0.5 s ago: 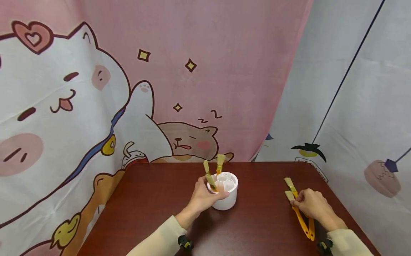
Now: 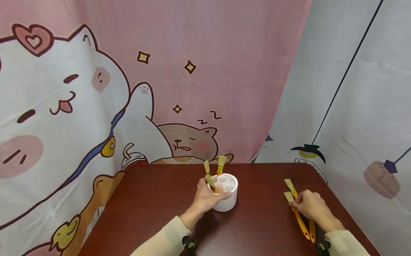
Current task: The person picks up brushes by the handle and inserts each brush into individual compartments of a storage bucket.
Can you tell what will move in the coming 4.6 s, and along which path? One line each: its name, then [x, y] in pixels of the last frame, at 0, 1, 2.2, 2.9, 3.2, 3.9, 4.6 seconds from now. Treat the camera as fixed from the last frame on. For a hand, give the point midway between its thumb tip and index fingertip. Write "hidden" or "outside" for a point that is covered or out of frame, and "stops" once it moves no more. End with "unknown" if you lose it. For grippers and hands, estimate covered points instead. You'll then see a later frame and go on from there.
yellow-handled brush: [298, 215] [295, 209] [254, 183] [237, 177] [231, 176] [225, 172] [225, 176]
right hand: [299, 207] [294, 201] [253, 174] [238, 171] [234, 170] [229, 167] [230, 172]

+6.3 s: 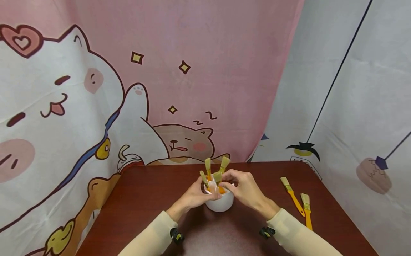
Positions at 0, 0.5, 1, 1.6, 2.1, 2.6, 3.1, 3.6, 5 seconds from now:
yellow-handled brush: [220, 184] [219, 185] [218, 187] [217, 188] [217, 189] [216, 189] [216, 189] [210, 187] [209, 187]
right hand: [225, 184] [224, 186] [223, 187] [224, 192] [226, 191] [234, 189] [244, 186] [255, 185] [294, 182]

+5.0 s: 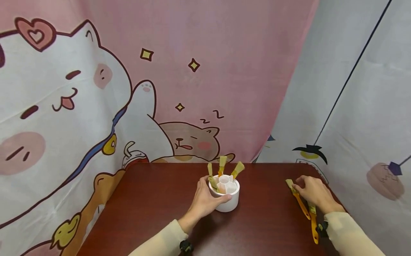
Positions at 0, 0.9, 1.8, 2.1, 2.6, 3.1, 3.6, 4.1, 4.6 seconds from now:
yellow-handled brush: [298, 198] [297, 197] [292, 193] [290, 192] [282, 190] [277, 187] [271, 186] [267, 184] [257, 181]
right hand: [300, 184] [299, 192] [292, 188] [290, 187] [281, 185] [277, 182] [270, 181] [267, 179] [259, 177]

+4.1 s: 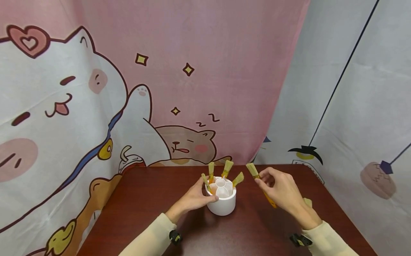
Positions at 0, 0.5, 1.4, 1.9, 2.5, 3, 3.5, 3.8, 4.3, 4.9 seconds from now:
yellow-handled brush: [262, 186] [252, 182] [234, 181] [225, 180] [220, 182] [219, 186] [219, 189] stops
right hand: [262, 180] [254, 179] [237, 179] [230, 178] [225, 181] [224, 187] [224, 193] [226, 196] [224, 197] [237, 196]

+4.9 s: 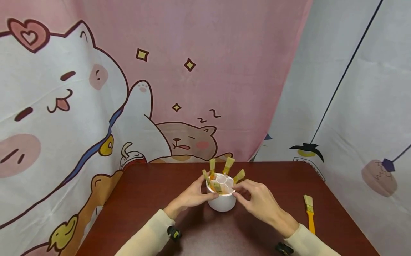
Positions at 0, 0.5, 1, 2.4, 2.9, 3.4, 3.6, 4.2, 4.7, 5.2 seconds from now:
yellow-handled brush: [218, 189] [218, 189] [219, 189] [212, 185] stops
yellow-handled brush: [311, 215] [311, 215] [311, 215] [310, 215] [312, 216] [311, 216] [310, 216] [308, 215] [297, 205] [285, 196]
right hand: [238, 193] [260, 195] [281, 194] [316, 210] [314, 210] unknown

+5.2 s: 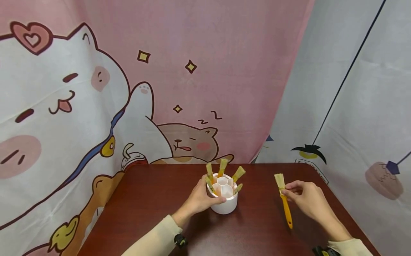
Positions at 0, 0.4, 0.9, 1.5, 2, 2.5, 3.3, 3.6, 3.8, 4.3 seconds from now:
yellow-handled brush: [284, 201] [273, 195] [264, 190] [247, 189] [233, 188] [226, 188] [220, 192] stops
right hand: [288, 191] [277, 188] [268, 184] [252, 186] [240, 187] [234, 188] [229, 197] [230, 199] [231, 199] [233, 197]

